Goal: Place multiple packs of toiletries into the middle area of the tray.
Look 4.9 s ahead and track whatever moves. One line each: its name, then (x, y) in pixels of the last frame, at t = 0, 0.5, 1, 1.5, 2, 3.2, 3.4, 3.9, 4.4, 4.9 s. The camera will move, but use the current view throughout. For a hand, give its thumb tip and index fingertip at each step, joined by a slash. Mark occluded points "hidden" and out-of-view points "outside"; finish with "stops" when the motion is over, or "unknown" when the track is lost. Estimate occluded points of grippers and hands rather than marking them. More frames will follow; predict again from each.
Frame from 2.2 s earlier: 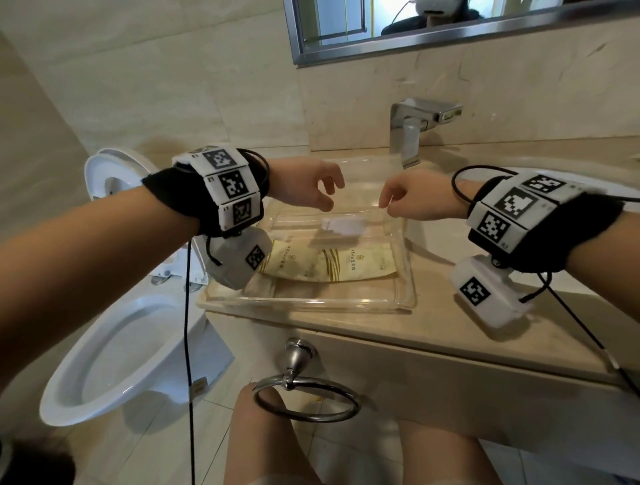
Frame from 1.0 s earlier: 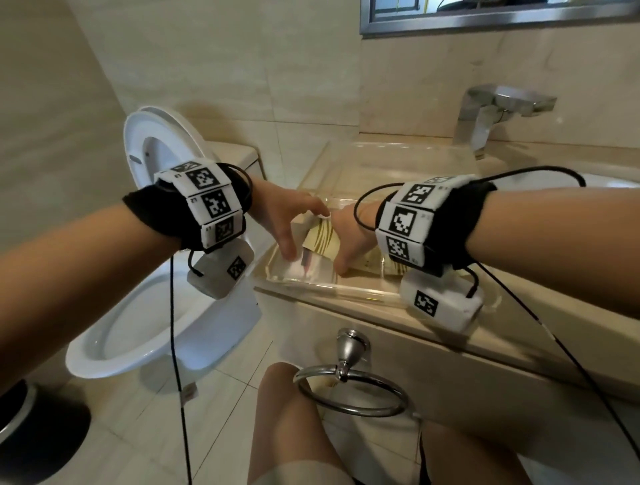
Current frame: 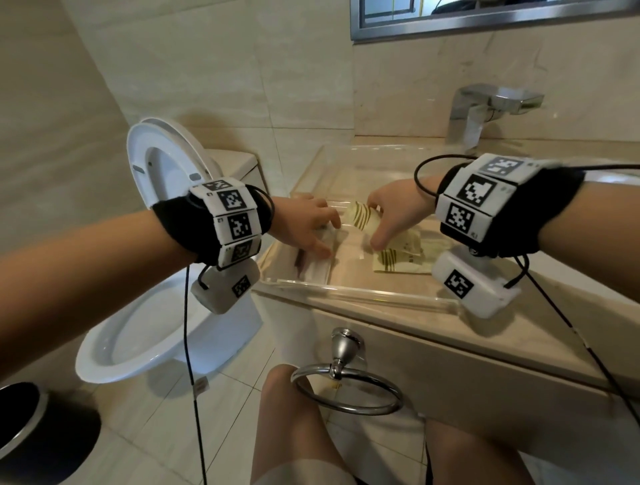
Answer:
small yellow striped toiletry packet: (380, 228) (377, 229) (382, 227) (380, 225) (336, 241) (338, 252) (347, 252) (352, 255) stops
clear vanity kit sachet: (313, 262) (307, 252) (312, 256) (302, 257) (290, 252) (291, 253) (301, 258) (306, 259) stops
left hand: (335, 252)/(338, 226) (302, 215)/(323, 227) (288, 261)/(337, 248) (302, 253)/(327, 254) (291, 245)/(319, 247) (288, 236)/(319, 244) (296, 239)/(331, 249) (348, 273)/(362, 231) (352, 264)/(366, 229) (352, 263)/(367, 234)
right hand: (366, 247)/(372, 224) (365, 249)/(373, 225) (373, 248)/(380, 225) (368, 245)/(374, 222) (341, 262)/(342, 241) (338, 256)/(336, 232) (366, 240)/(360, 219) (403, 271)/(386, 229) (417, 276)/(393, 231) (410, 274)/(383, 229)

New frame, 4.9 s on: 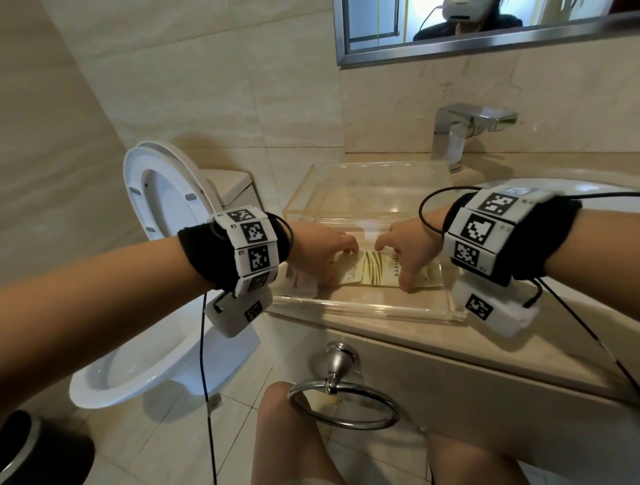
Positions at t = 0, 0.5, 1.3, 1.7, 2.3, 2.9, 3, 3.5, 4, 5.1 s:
small yellow striped toiletry packet: (345, 268) (342, 269) (352, 267) (358, 267) (350, 270) (343, 268) (343, 268) (346, 270) stops
clear vanity kit sachet: (300, 278) (300, 278) (300, 278) (300, 278) (312, 266) (307, 257) (309, 257) (311, 256) (304, 267) (300, 256)
left hand: (344, 278)/(358, 248) (335, 259)/(349, 237) (348, 283)/(366, 239) (357, 285)/(373, 242) (326, 256)/(318, 222) (331, 283)/(325, 241) (330, 287)/(325, 241) (328, 291)/(323, 242) (296, 241)/(302, 214) (295, 226)/(291, 228)
right hand: (400, 287)/(373, 244) (400, 253)/(380, 238) (416, 293)/(388, 244) (426, 294)/(401, 243) (352, 266)/(343, 245) (353, 271)/(341, 256) (355, 273)/(344, 258) (358, 270)/(341, 253) (349, 247)/(340, 241) (326, 255)/(328, 264)

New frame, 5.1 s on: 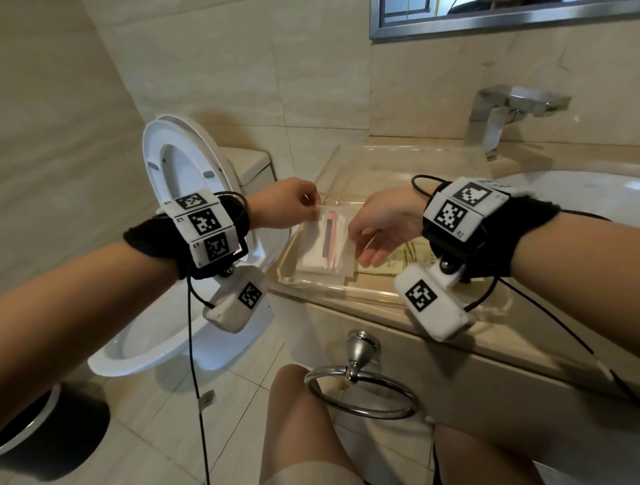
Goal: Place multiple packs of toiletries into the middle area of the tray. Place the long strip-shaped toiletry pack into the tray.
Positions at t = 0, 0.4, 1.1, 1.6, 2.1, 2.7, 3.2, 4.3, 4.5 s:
clear vanity kit sachet: (326, 240) (350, 216) (334, 232) (329, 234) (338, 238) stops
left hand: (322, 208)/(318, 210) (335, 189)/(335, 195) (320, 221)/(322, 207) (319, 238)/(312, 214) (384, 182)/(381, 171) (609, 167)/(596, 169) outside outside outside
right hand: (353, 241)/(355, 249) (370, 215)/(371, 222) (352, 232)/(358, 243) (346, 229)/(355, 235) (412, 200)/(408, 208) (629, 205)/(629, 216) outside outside outside

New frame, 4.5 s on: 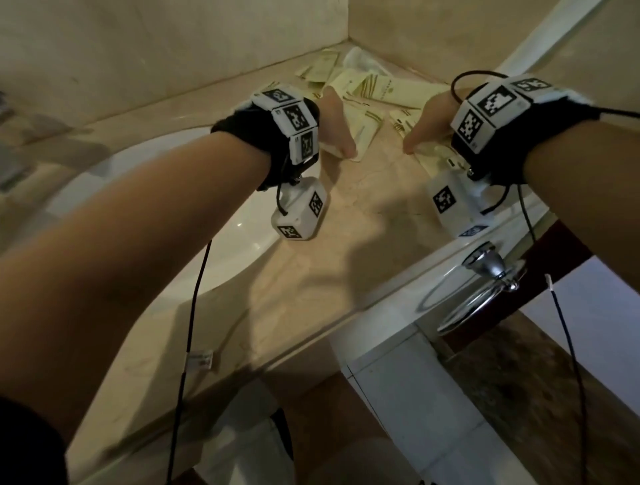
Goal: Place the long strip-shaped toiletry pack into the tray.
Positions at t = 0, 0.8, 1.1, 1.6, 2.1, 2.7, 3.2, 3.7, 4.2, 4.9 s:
small yellow striped toiletry packet: (361, 128) (351, 75) (336, 71) (318, 58) (222, 44) outside outside outside outside outside
small yellow striped toiletry packet: (408, 124) (417, 84) (408, 76) (371, 84) (287, 85) (58, 143) outside outside outside outside
left hand: (356, 152)/(325, 107) (351, 103)/(349, 96) (335, 101)/(331, 92) (316, 85)/(315, 81) (222, 78)/(223, 71) outside outside outside outside outside
right hand: (411, 152)/(431, 140) (440, 83)/(441, 90) (434, 64)/(426, 68) (396, 88)/(392, 89) (323, 80)/(318, 79) (138, 117)/(129, 123) outside outside outside outside

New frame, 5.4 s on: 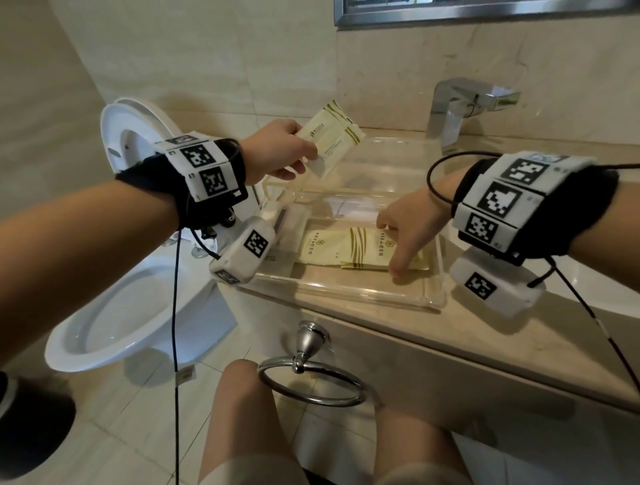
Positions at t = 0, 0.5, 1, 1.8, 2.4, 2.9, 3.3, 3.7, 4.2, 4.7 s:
small yellow striped toiletry packet: (330, 137) (337, 151) (336, 195) (327, 182) (321, 188) (328, 188) (368, 223) (387, 245) stops
left hand: (315, 151)/(315, 143) (319, 167)/(319, 157) (294, 169)/(305, 172) (282, 166)/(295, 168) (308, 161)/(318, 161) (316, 183)/(319, 184) (352, 202)/(365, 207) (364, 226)/(374, 224) (372, 268)/(381, 222) (361, 275)/(373, 231)
right hand: (384, 271)/(380, 237) (400, 279)/(394, 247) (379, 174)/(376, 177) (338, 178)/(328, 174) (331, 186)/(333, 183) (362, 179)/(360, 173) (396, 207)/(395, 204) (416, 225)/(412, 223) (383, 257)/(390, 231) (395, 282)/(398, 243)

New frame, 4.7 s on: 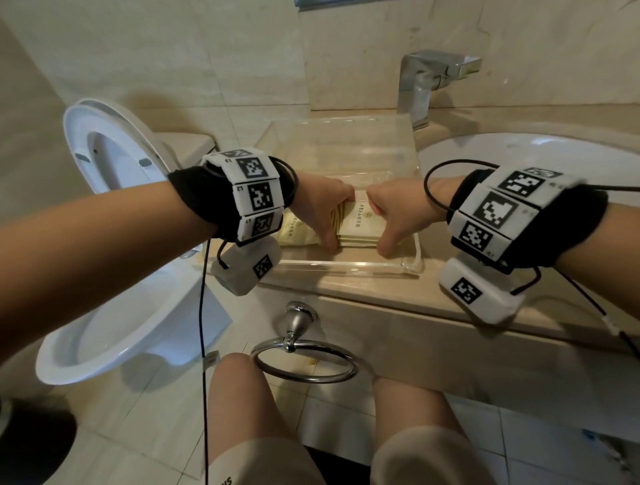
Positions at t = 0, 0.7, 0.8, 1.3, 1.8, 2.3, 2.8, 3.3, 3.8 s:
left hand: (342, 251)/(351, 209) (379, 214)/(397, 151) (402, 207)/(416, 145) (563, 182)/(570, 141) outside outside outside outside outside
right hand: (375, 254)/(375, 217) (401, 232)/(401, 181) (423, 230)/(421, 189) (590, 237)/(595, 224) outside outside outside outside outside

